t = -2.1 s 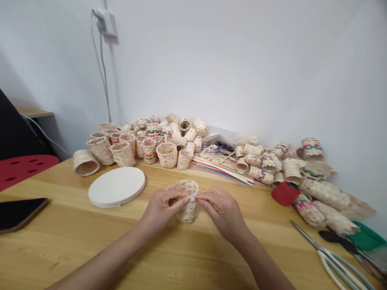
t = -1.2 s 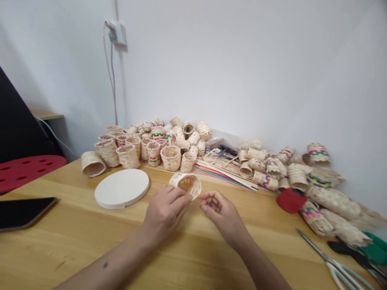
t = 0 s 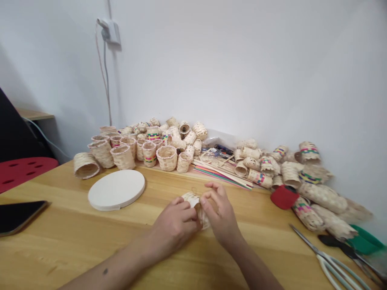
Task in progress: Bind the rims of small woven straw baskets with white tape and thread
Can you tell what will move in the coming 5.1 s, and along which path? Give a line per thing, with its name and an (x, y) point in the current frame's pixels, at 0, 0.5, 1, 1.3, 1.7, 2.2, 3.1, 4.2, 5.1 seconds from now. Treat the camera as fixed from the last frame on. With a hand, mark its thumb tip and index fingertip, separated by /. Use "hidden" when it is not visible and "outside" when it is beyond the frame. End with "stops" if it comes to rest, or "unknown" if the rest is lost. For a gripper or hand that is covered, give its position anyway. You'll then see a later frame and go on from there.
small woven straw basket with white-taped rim: (195, 208) (203, 236) (201, 232) (200, 233) (200, 236) (198, 252) (198, 259) (171, 186) (143, 161)
red thread with needle: (201, 205) (220, 215) (206, 232) (206, 236) (224, 203) (233, 209) (235, 211) (212, 186) (209, 188)
left hand: (201, 224)/(200, 228) (202, 241)/(200, 248) (201, 232)/(200, 240) (201, 233)/(200, 240) (198, 236)/(198, 242) (194, 245)/(195, 250) (191, 251)/(195, 257) (172, 184)/(172, 185) (132, 158)/(131, 153)
right hand: (204, 196)/(202, 204) (241, 174)/(241, 183) (210, 213)/(207, 214) (206, 223)/(213, 231) (237, 184)/(240, 191) (250, 187)/(252, 193) (251, 187)/(253, 192) (237, 198)/(229, 186) (236, 200)/(233, 193)

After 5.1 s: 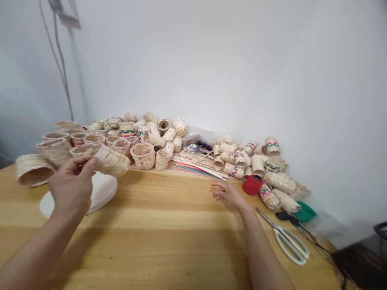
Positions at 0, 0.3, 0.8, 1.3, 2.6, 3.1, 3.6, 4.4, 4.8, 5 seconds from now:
small woven straw basket with white-taped rim: (111, 161) (131, 170) (168, 195) (167, 190) (170, 204) (167, 210) (161, 195) (150, 183) (158, 192) (153, 189)
red thread with needle: (187, 184) (203, 182) (190, 185) (188, 189) (204, 193) (202, 192) (191, 193) (172, 188) (177, 194) (167, 203)
left hand: (96, 159)/(94, 153) (125, 170)/(124, 169) (160, 211)/(167, 214) (161, 213)/(167, 213) (166, 217)/(168, 223) (167, 213)/(169, 219) (163, 200)/(163, 207) (150, 187)/(153, 189) (159, 197)/(162, 198) (154, 191)/(156, 194)
right hand: (212, 192)/(210, 186) (220, 177)/(217, 179) (191, 198)/(182, 200) (186, 203)/(178, 213) (177, 209)/(170, 216) (174, 206)/(169, 211) (157, 226)/(150, 232) (181, 188)/(181, 186) (170, 199)/(170, 202) (171, 208)/(175, 212)

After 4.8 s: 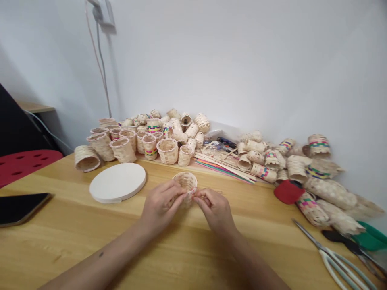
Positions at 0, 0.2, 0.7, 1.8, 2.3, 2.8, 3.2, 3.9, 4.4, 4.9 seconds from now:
small woven straw basket with white-taped rim: (184, 188) (179, 185) (183, 192) (202, 208) (188, 209) (186, 197) (192, 202) (189, 203) (189, 203) (187, 199)
red thread with needle: (203, 193) (193, 201) (212, 181) (219, 197) (211, 194) (207, 198) (203, 199) (203, 198) (200, 196) (200, 197)
left hand: (185, 194)/(188, 195) (180, 187)/(182, 190) (187, 194)/(189, 196) (198, 220)/(192, 174) (193, 206)/(197, 187) (187, 200)/(184, 173) (194, 209)/(188, 183) (188, 197)/(188, 203) (189, 198)/(193, 201) (189, 200)/(193, 203)
right hand: (196, 197)/(195, 200) (197, 208)/(201, 212) (233, 178)/(231, 169) (215, 200)/(216, 205) (218, 190)/(213, 183) (214, 195)/(211, 196) (206, 199)/(198, 198) (208, 194)/(204, 197) (204, 197)/(196, 197) (203, 198)/(196, 198)

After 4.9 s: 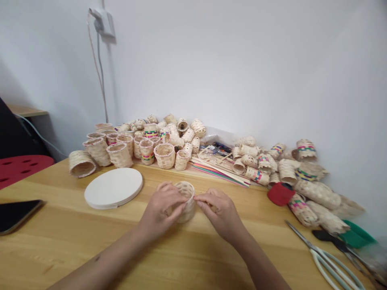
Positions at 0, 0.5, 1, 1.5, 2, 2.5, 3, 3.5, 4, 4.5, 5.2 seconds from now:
small woven straw basket with white-taped rim: (184, 202) (180, 193) (181, 193) (181, 193) (181, 192) (178, 190) (178, 189) (181, 195) (189, 206) (196, 208) (190, 204)
red thread with needle: (196, 200) (193, 201) (197, 196) (200, 195) (200, 195) (194, 199) (195, 199) (193, 201) (200, 216) (205, 219) (198, 207)
left hand: (186, 203)/(189, 205) (184, 203)/(190, 206) (185, 200)/(189, 203) (184, 200)/(189, 204) (183, 200)/(189, 206) (184, 200)/(189, 202) (181, 199)/(187, 202) (187, 205)/(191, 209) (196, 221)/(199, 225) (192, 214)/(202, 219) (194, 213)/(199, 216)
right hand: (199, 201)/(192, 201) (195, 203)/(190, 205) (195, 203)/(189, 203) (195, 205)/(189, 206) (194, 206)/(190, 211) (194, 204)/(191, 201) (196, 203)/(194, 195) (195, 203)/(190, 196) (199, 211)/(199, 217) (203, 205)/(206, 218) (199, 204)/(199, 214)

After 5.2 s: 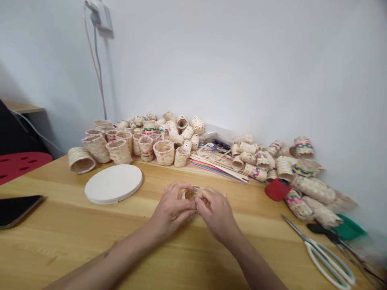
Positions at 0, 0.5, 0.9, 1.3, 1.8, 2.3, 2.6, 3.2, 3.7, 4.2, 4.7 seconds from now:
small woven straw basket with white-taped rim: (190, 199) (198, 216) (199, 227) (197, 225) (195, 223) (196, 225) (192, 203) (194, 205) (195, 204) (191, 196) (191, 196)
red thread with needle: (197, 201) (206, 207) (235, 206) (206, 229) (223, 194) (229, 193) (220, 188) (208, 195) (202, 203) (200, 208) (198, 210)
left hand: (194, 207)/(198, 210) (196, 217)/(197, 221) (197, 225)/(196, 230) (196, 220)/(195, 225) (196, 218)/(194, 224) (195, 222)/(195, 227) (189, 207)/(195, 212) (191, 210)/(193, 183) (194, 212)/(196, 193) (192, 212)/(199, 191) (192, 213)/(199, 191)
right hand: (198, 199)/(198, 208) (223, 178)/(220, 184) (270, 166)/(270, 177) (204, 216)/(202, 215) (234, 177)/(235, 182) (248, 177)/(249, 181) (243, 174)/(241, 171) (207, 198)/(204, 204) (204, 204)/(201, 209) (208, 205)/(201, 213) (205, 207)/(199, 215)

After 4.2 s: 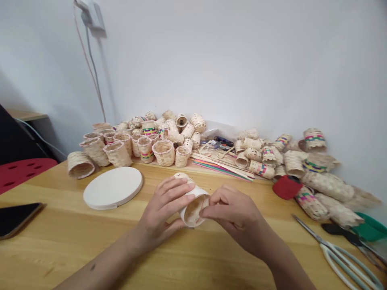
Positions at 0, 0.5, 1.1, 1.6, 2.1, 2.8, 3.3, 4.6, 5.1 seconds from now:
small woven straw basket with white-taped rim: (190, 201) (191, 200) (192, 210) (189, 217) (187, 216) (187, 216) (186, 217) (179, 209) (176, 206)
red thread with needle: (201, 214) (199, 217) (197, 219) (196, 216) (195, 214) (194, 215) (196, 212) (200, 193) (211, 181)
left hand: (192, 219)/(198, 197) (192, 219)/(198, 196) (190, 218)/(196, 186) (187, 209)/(194, 188) (187, 207)/(193, 187) (190, 208)/(196, 188) (191, 209)/(196, 190) (179, 186)/(184, 179) (171, 181)/(179, 175)
right hand: (210, 210)/(202, 219) (207, 212)/(200, 222) (203, 213)/(196, 219) (199, 209)/(195, 214) (200, 209)/(194, 215) (197, 211)/(192, 217) (199, 209)/(195, 209) (201, 197)/(203, 206) (231, 175)/(231, 180)

